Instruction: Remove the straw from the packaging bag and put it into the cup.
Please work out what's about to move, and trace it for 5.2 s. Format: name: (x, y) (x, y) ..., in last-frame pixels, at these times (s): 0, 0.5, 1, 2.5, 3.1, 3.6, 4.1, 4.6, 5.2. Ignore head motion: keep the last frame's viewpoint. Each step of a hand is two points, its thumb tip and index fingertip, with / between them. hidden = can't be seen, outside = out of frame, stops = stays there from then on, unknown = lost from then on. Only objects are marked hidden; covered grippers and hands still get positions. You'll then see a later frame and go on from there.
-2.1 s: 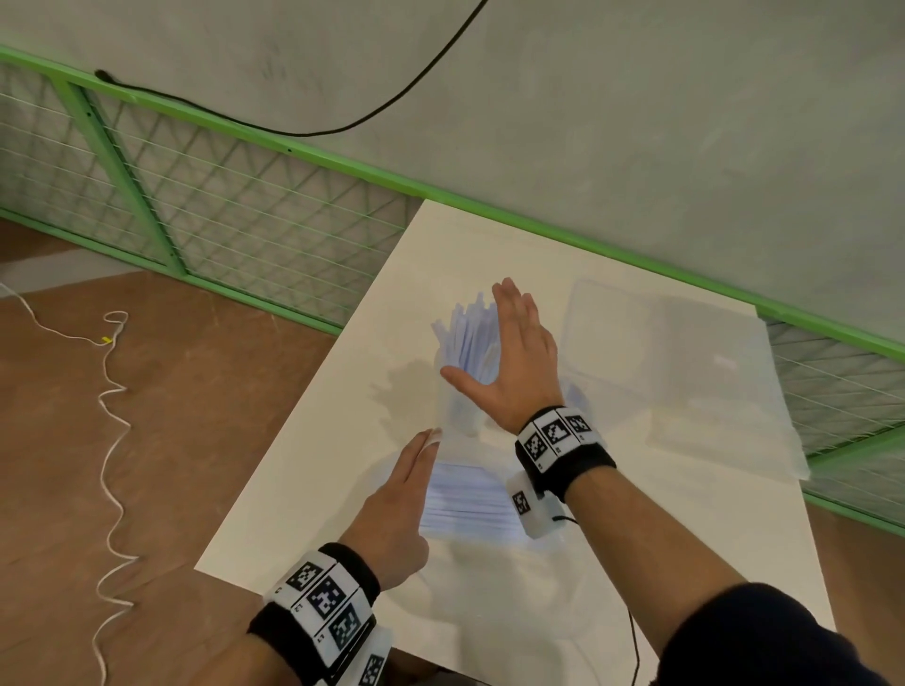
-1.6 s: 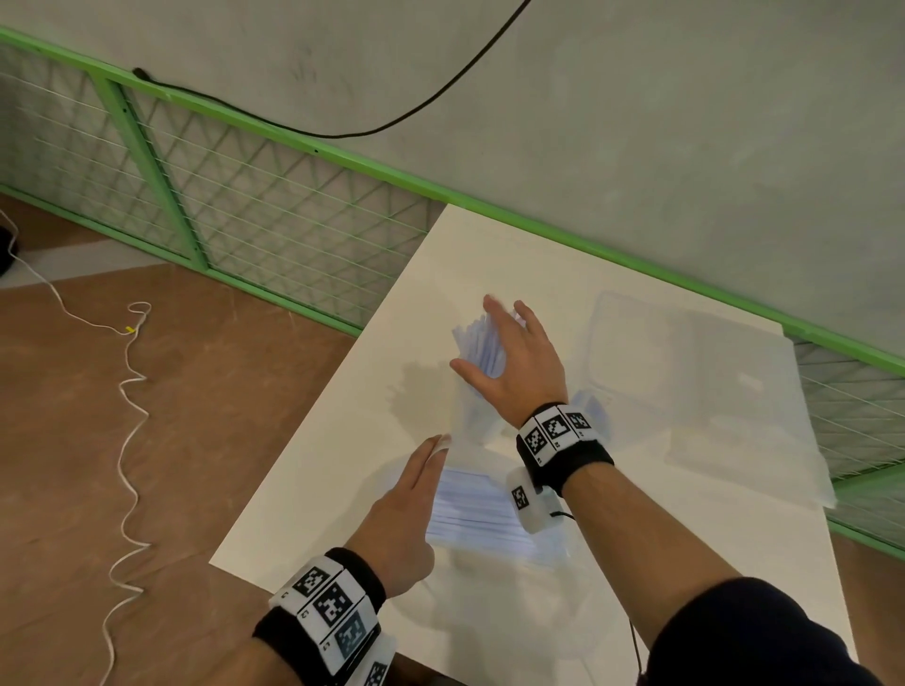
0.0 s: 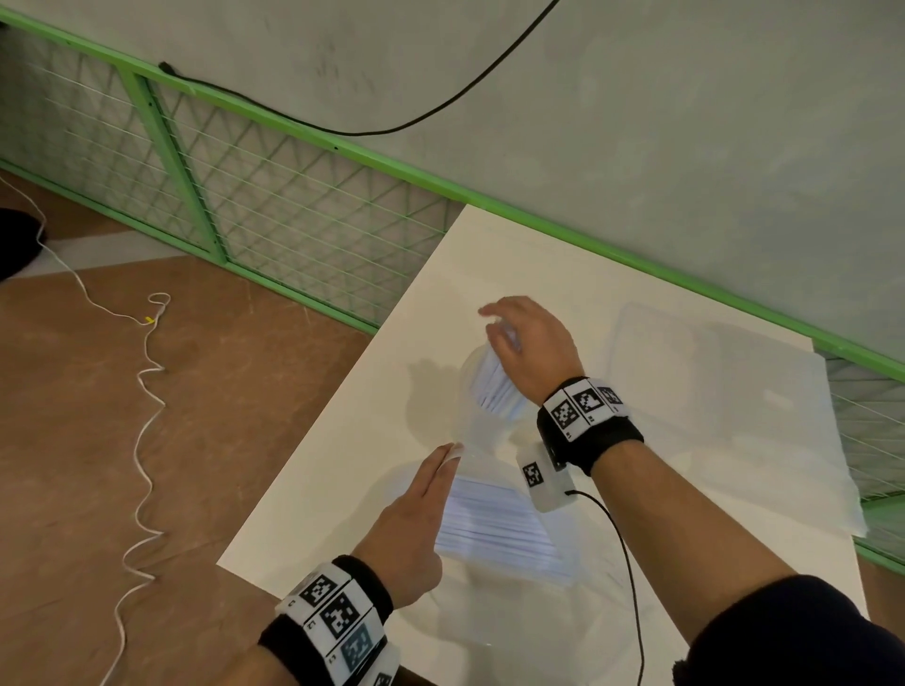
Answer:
clear plastic straw bag: (502, 535) (499, 535) (502, 531) (522, 533) (527, 539) (527, 542) (527, 538) (518, 531) (516, 535)
bunch of pale blue wrapped straws: hidden hidden hidden hidden hidden hidden (510, 566) (554, 562) (569, 322)
left hand: (423, 543)/(461, 443) (426, 542)/(461, 441) (423, 546)/(456, 448) (443, 558)/(479, 448) (450, 558)/(483, 453) (447, 561)/(480, 453) (441, 553)/(478, 450) stops
right hand: (492, 326)/(480, 310) (492, 381)/(531, 314) (470, 346)/(473, 325) (496, 572)/(475, 547) (494, 613)/(490, 592) (491, 614)/(485, 590) (480, 567)/(486, 552) (517, 549)/(526, 563) (545, 311)/(549, 328)

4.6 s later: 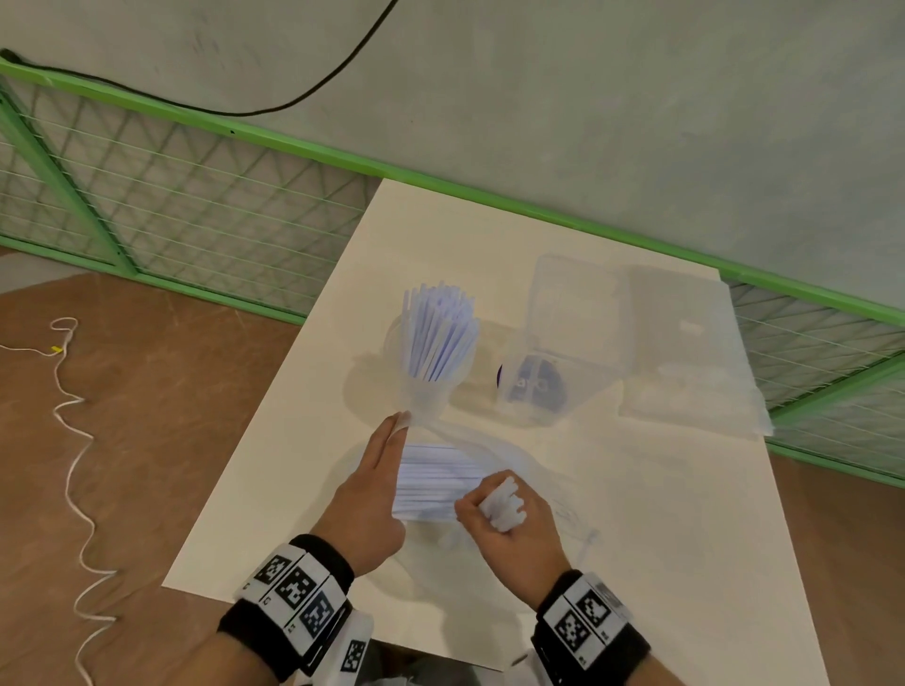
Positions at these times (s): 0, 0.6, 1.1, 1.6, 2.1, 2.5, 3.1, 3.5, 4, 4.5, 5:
clear plastic straw bag: (464, 488) (462, 493) (461, 493) (496, 489) (494, 493) (487, 492) (487, 490) (486, 489) (475, 488) (468, 487) (467, 492)
bunch of pale blue wrapped straws: (499, 509) (478, 278) hidden hidden hidden hidden hidden hidden hidden hidden hidden
bunch of pale blue wrapped straws: hidden hidden hidden hidden hidden hidden hidden (466, 515) (484, 501) (513, 452) (448, 301)
left hand: (391, 517)/(409, 412) (389, 522)/(408, 419) (390, 521)/(409, 419) (423, 531)/(447, 424) (415, 534)/(440, 424) (405, 539)/(430, 426) (403, 537)/(430, 427) (407, 538)/(427, 428) (396, 528)/(415, 419) (399, 524)/(418, 415) (400, 520)/(416, 415)
right hand: (463, 504)/(474, 516) (453, 271)/(461, 288) (481, 245)/(494, 219) (467, 522)/(448, 494) (468, 556)/(455, 522) (470, 560)/(457, 530) (464, 517)/(454, 506) (462, 527)/(455, 511) (460, 504)/(483, 521) (485, 433)/(490, 447) (414, 282)/(429, 297)

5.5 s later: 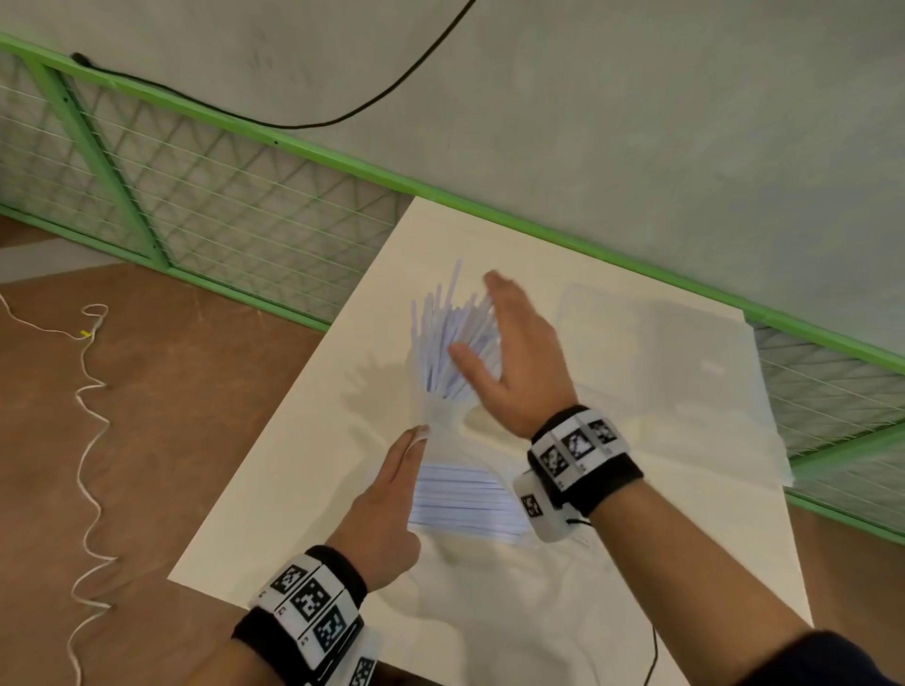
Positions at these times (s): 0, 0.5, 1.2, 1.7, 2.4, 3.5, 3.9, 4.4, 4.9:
clear plastic straw bag: (472, 509) (465, 509) (463, 507) (460, 507) (457, 504) (459, 508) (500, 505) stops
left hand: (403, 533)/(430, 428) (399, 534)/(424, 428) (395, 533)/(422, 429) (392, 529)/(421, 427) (393, 529)/(420, 426) (389, 520)/(420, 429) (419, 522)/(458, 432) (417, 517)/(457, 435) (412, 522)/(450, 437)
right hand: (459, 339)/(490, 278) (409, 337)/(463, 253) (404, 341)/(412, 297) (419, 314)/(415, 306) (417, 369)/(469, 297) (457, 366)/(429, 358) (481, 540)/(460, 513) (473, 561)/(469, 545) (473, 524)/(465, 513)

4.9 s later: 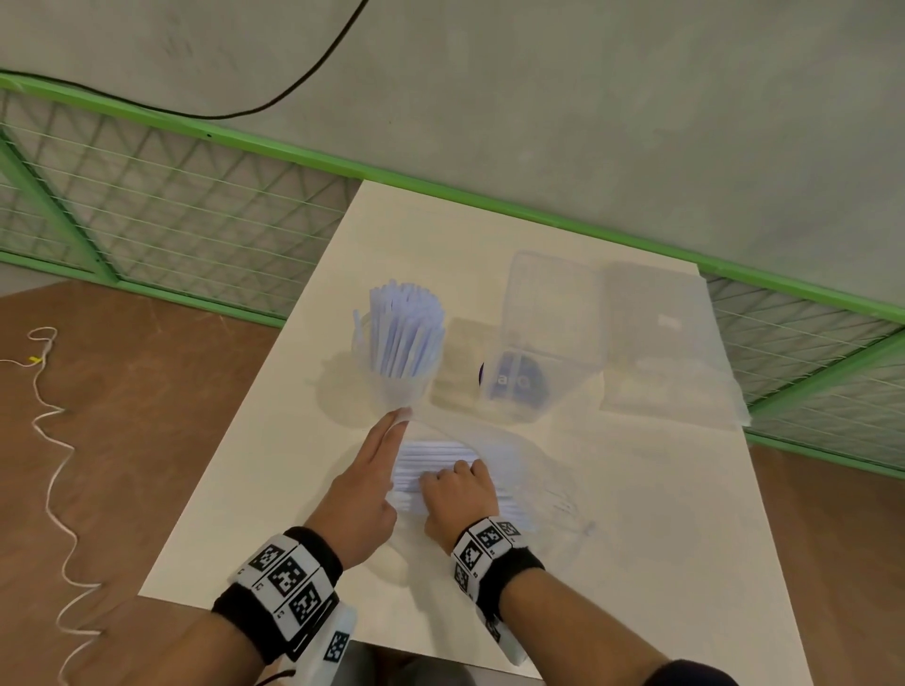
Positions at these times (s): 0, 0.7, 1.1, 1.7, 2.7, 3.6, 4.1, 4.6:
clear plastic straw bag: (467, 478) (449, 471) (445, 473) (436, 472) (460, 461) (462, 468) stops
bunch of pale blue wrapped straws: (450, 498) (493, 467) (480, 482) (408, 304) hidden hidden hidden hidden
left hand: (382, 505)/(412, 417) (371, 501)/(390, 404) (371, 500)/(392, 402) (363, 500)/(382, 401) (379, 500)/(405, 403) (378, 511)/(406, 413) (376, 511)/(405, 415) (369, 508)/(397, 410)
right hand: (447, 500)/(439, 490) (454, 465)/(467, 460) (462, 472)/(489, 491) (372, 291)/(387, 285) (445, 485)/(421, 465) (459, 532)/(445, 508) (443, 491)/(432, 474) (441, 503)/(440, 483)

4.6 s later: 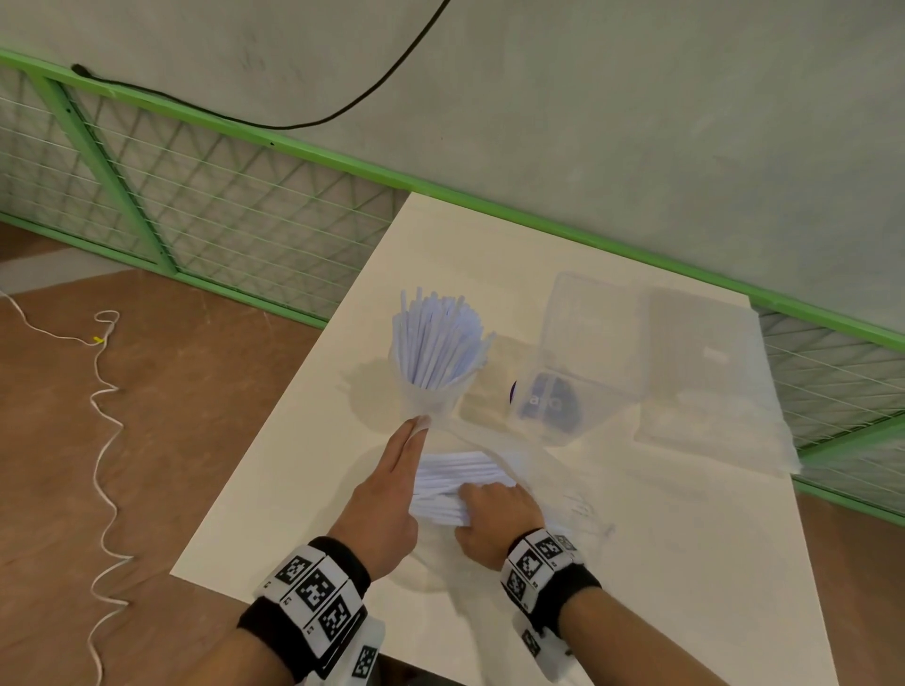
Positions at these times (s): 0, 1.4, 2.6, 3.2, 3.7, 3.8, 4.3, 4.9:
clear plastic straw bag: (484, 487) (471, 499) (460, 496) (454, 492) (454, 493) (457, 492) (456, 493) (446, 491)
bunch of pale blue wrapped straws: (470, 509) (509, 265) hidden hidden hidden hidden hidden hidden
left hand: (393, 517)/(429, 421) (397, 511)/(425, 416) (392, 509)/(422, 413) (384, 509)/(415, 411) (387, 506)/(414, 411) (394, 506)/(418, 412) (383, 517)/(418, 420) (372, 519)/(403, 422)
right hand: (463, 520)/(464, 499) (472, 265)/(472, 275) (398, 346)/(426, 280) (387, 345)/(395, 268) (390, 356)/(381, 315) (385, 348)/(379, 317) (388, 365)/(411, 293) (414, 318)/(404, 292)

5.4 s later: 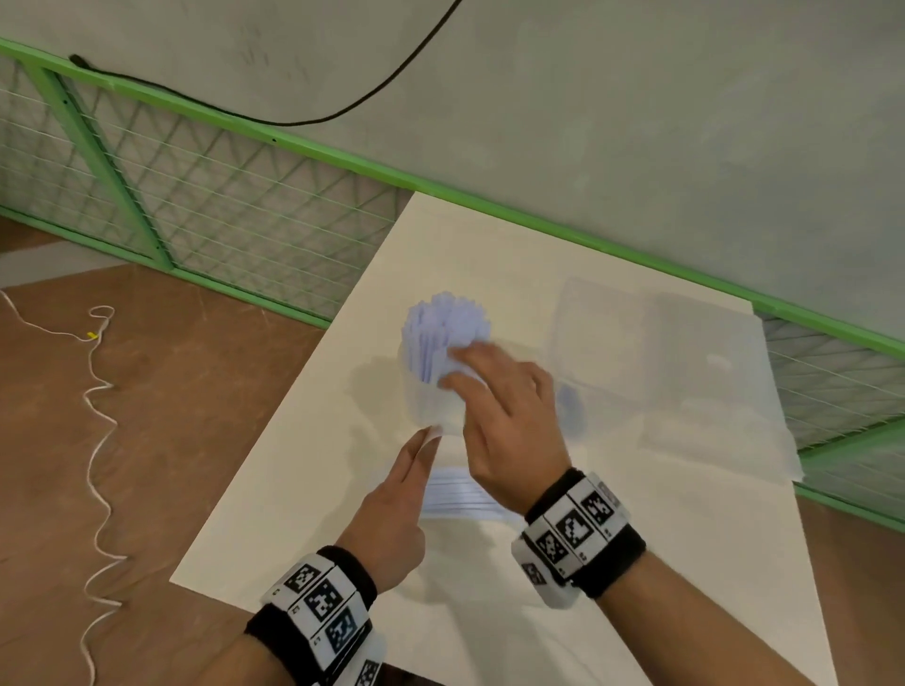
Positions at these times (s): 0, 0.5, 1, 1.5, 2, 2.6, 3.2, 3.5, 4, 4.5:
clear plastic straw bag: (475, 506) (520, 504) (515, 505) (517, 507) (501, 496) (500, 496) (496, 495) (491, 499) (480, 495) (477, 494)
bunch of pale blue wrapped straws: hidden hidden hidden (479, 517) (510, 503) (545, 505) (528, 506) (545, 420) (481, 293) hidden
left hand: (407, 521)/(440, 425) (432, 530)/(469, 432) (423, 532)/(462, 431) (428, 528)/(464, 431) (413, 513)/(449, 418) (420, 513)/(452, 416) (421, 515)/(451, 419) (410, 513)/(444, 419) (399, 515)/(435, 420) (396, 515)/(433, 418)
right hand: (478, 407)/(444, 385) (482, 538)/(468, 512) (477, 526)/(469, 512) (474, 524)/(468, 513) (496, 505)/(507, 515) (513, 490)/(519, 505) (498, 502)/(505, 506) (530, 401)/(536, 412) (460, 277)/(467, 289) (434, 368)/(464, 253)

